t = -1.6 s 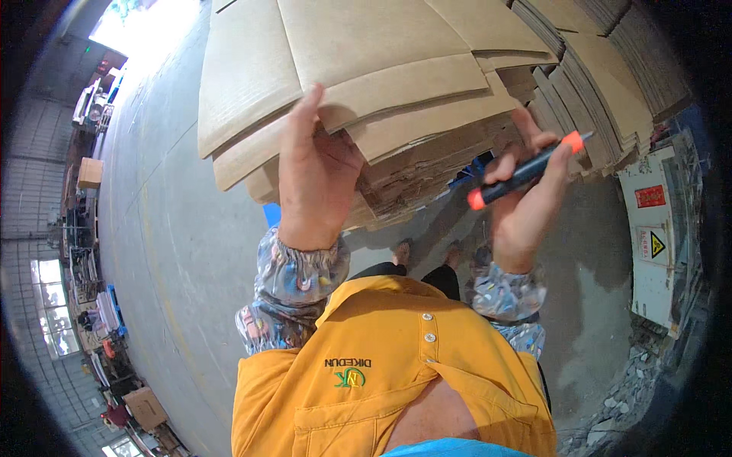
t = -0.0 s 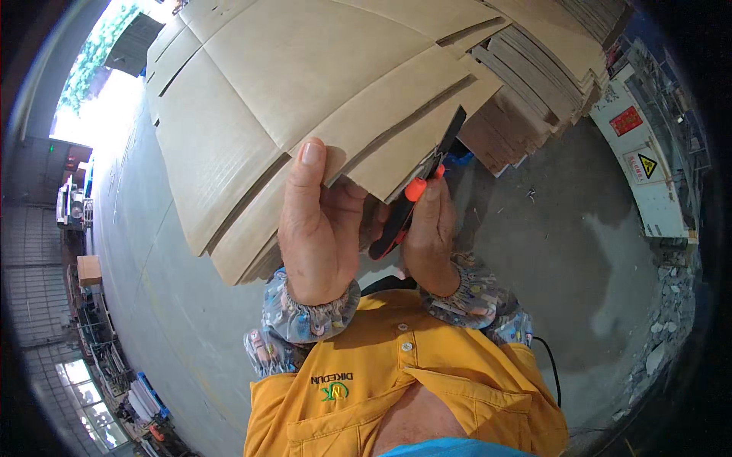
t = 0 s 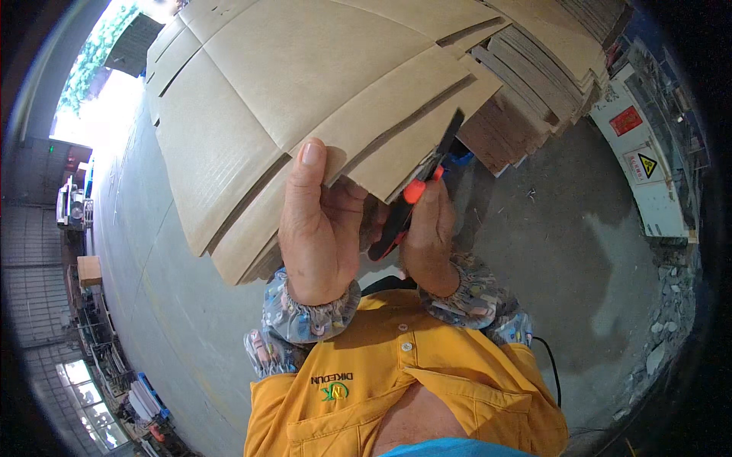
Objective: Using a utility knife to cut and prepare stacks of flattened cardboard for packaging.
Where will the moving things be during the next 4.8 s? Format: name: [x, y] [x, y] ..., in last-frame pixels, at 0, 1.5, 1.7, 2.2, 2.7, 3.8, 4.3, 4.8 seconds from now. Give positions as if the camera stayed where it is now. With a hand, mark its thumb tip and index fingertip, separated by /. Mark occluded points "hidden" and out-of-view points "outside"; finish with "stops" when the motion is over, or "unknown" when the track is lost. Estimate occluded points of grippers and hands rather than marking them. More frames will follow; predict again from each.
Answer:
black and orange utility knife: [417, 187] [421, 173] [403, 193] [402, 191] [470, 160] [479, 109] [457, 98] [462, 102]
bunch of flattened brown cardboard boxes: [303, 63] [313, 49] [316, 47] [314, 48] [312, 54] [296, 86] stops
left hand: [302, 143]/[330, 142] [322, 129]/[347, 130] [320, 126]/[344, 127] [325, 126]/[348, 127] [336, 127]/[354, 131] [373, 203]/[351, 199] [378, 162]/[367, 169] [367, 171]/[347, 164]
right hand: [427, 180]/[398, 185] [436, 166]/[407, 168] [416, 191]/[391, 192] [413, 185]/[393, 183] [427, 166]/[440, 157] [459, 121]/[468, 110] [437, 116]/[438, 99] [448, 88]/[445, 79]

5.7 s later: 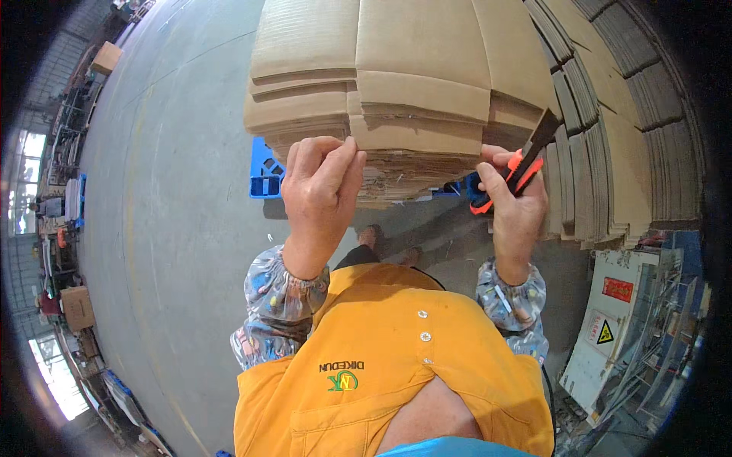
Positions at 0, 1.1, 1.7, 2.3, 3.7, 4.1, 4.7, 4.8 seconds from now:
black and orange utility knife: [516, 169] [452, 199] [453, 179] [442, 177] [395, 172] [388, 173] stops
bunch of flattened brown cardboard boxes: [412, 25] [454, 20] [479, 24] [485, 21] outside outside stops
left hand: [358, 160]/[354, 147] [373, 72]/[386, 67] [406, 74]/[424, 88] [429, 72]/[451, 109] [402, 66]/[428, 81] [388, 64]/[403, 70] [388, 67]/[400, 83] [387, 72]/[399, 85]
right hand: [489, 166]/[497, 159] [474, 199]/[442, 189] [478, 182]/[446, 159] [462, 178]/[429, 157] [406, 172]/[386, 157] [395, 174]/[382, 159] [396, 170]/[383, 155] [391, 170]/[379, 156]

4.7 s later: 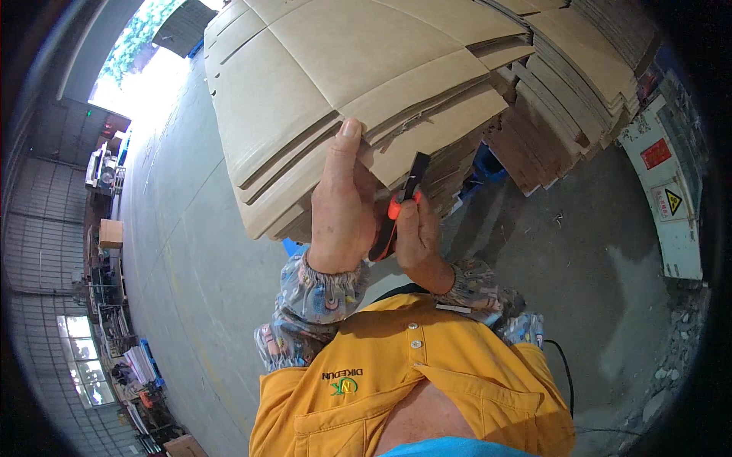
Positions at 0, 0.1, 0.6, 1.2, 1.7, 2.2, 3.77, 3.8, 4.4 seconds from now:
black and orange utility knife: [399, 207] [399, 209] [375, 235] [503, 198] [452, 114] [455, 161] [491, 154] [502, 144] [518, 113]
bunch of flattened brown cardboard boxes: [343, 43] [346, 43] [345, 46] [334, 60] [316, 74] [309, 86] [296, 101] [300, 98] [285, 87]
left hand: [345, 129]/[363, 135] [347, 132]/[364, 136] [342, 135]/[363, 131] [322, 163]/[343, 148] [344, 189]/[334, 174] [348, 227]/[326, 210] [242, 257]/[233, 252] [222, 256]/[212, 254] [212, 235]/[215, 230]
right hand: [405, 203]/[389, 198] [402, 205]/[387, 200] [377, 231]/[372, 218] [478, 194]/[484, 191] [440, 131]/[455, 116] [431, 173]/[438, 141] [459, 157]/[468, 149] [471, 144]/[480, 138] [496, 99]/[493, 94]

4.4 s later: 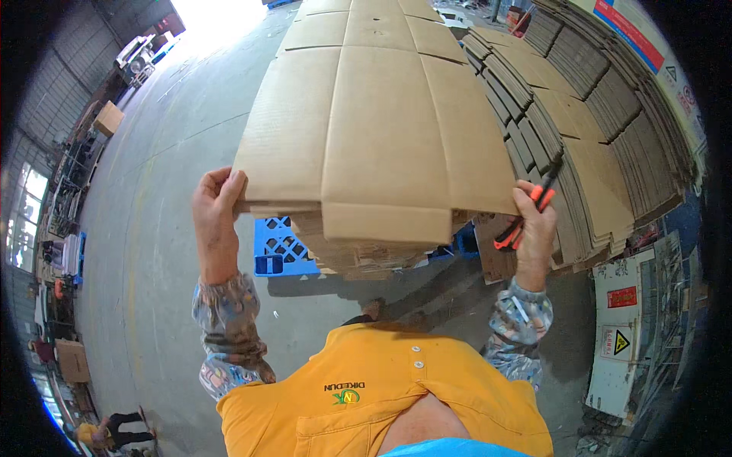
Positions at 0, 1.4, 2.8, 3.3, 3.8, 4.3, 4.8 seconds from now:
black and orange utility knife: [530, 209] [568, 173] [604, 119] hidden [645, 262] [644, 267] [645, 278]
bunch of flattened brown cardboard boxes: [380, 91] [402, 80] [413, 66] [605, 147] [592, 185] [585, 188] [593, 171]
left hand: [236, 171]/[237, 169] [257, 123]/[267, 115] [310, 151]/[311, 142] [574, 230]/[568, 215] [596, 278]/[585, 271] [593, 246]/[574, 230] [606, 221]/[592, 205]
right hand: [520, 190]/[518, 186] [565, 145]/[564, 143] [603, 94]/[594, 81] unknown

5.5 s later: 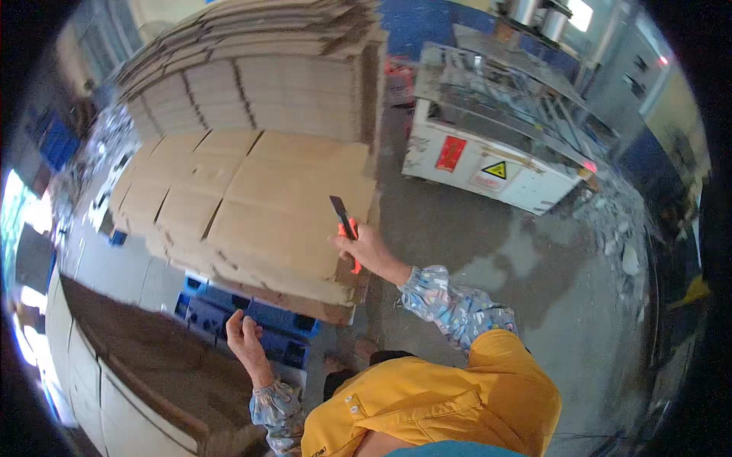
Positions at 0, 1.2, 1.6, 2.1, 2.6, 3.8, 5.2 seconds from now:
black and orange utility knife: [348, 233] [217, 455] [190, 435] [196, 431] [211, 429] [197, 452] [215, 449]
bunch of flattened brown cardboard boxes: [80, 394] [151, 438] [141, 408] [147, 425] [129, 403] [119, 389] [128, 392]
left hand: [248, 315]/[245, 308] outside outside outside outside/[171, 451] outside/[158, 450] [163, 456]/[174, 445]
right hand: [335, 237]/[344, 242] outside/[208, 451] [184, 441]/[183, 430] [197, 440]/[197, 433] [198, 427]/[198, 420] [192, 449]/[186, 444] [206, 443]/[199, 440]

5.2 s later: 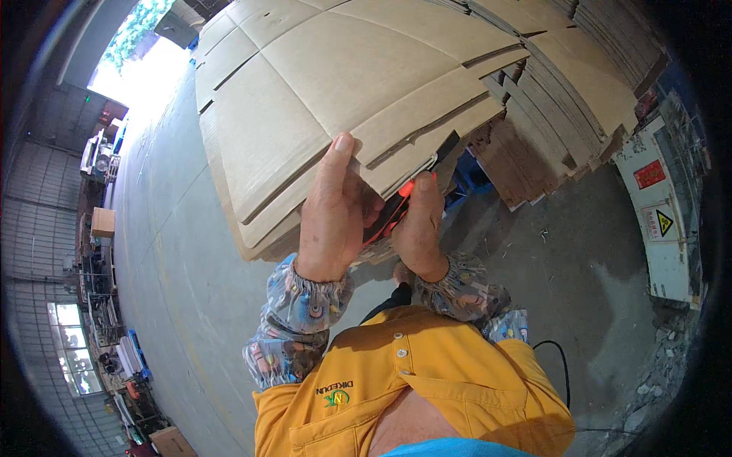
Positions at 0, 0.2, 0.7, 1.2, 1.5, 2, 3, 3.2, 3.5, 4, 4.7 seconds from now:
black and orange utility knife: [409, 192] [407, 195] [395, 209] [395, 206] [391, 211] [379, 227] [382, 215] [380, 218] [360, 238] [519, 146] [490, 140]
bunch of flattened brown cardboard boxes: [337, 63] [338, 64] [333, 70] [334, 71] [330, 72] [325, 76] [324, 75] [321, 77] [322, 77] [301, 108] [305, 134]
left hand: [340, 137]/[365, 143] [337, 138]/[364, 144] [330, 142]/[357, 147] [332, 144]/[360, 148] [333, 146]/[356, 148] [321, 155]/[343, 153] [326, 146]/[348, 148] [321, 147]/[340, 149] [332, 149]/[354, 157] [294, 237]/[307, 238] [314, 252]/[307, 241]
right hand: [420, 171]/[390, 170] [416, 178]/[386, 173] [399, 193]/[379, 190] [401, 190]/[380, 182] [396, 194]/[376, 187] [383, 215]/[364, 207] [381, 209]/[370, 206] [377, 213]/[365, 209] [357, 239]/[347, 226] [508, 124]/[507, 119] [467, 130]/[474, 128]

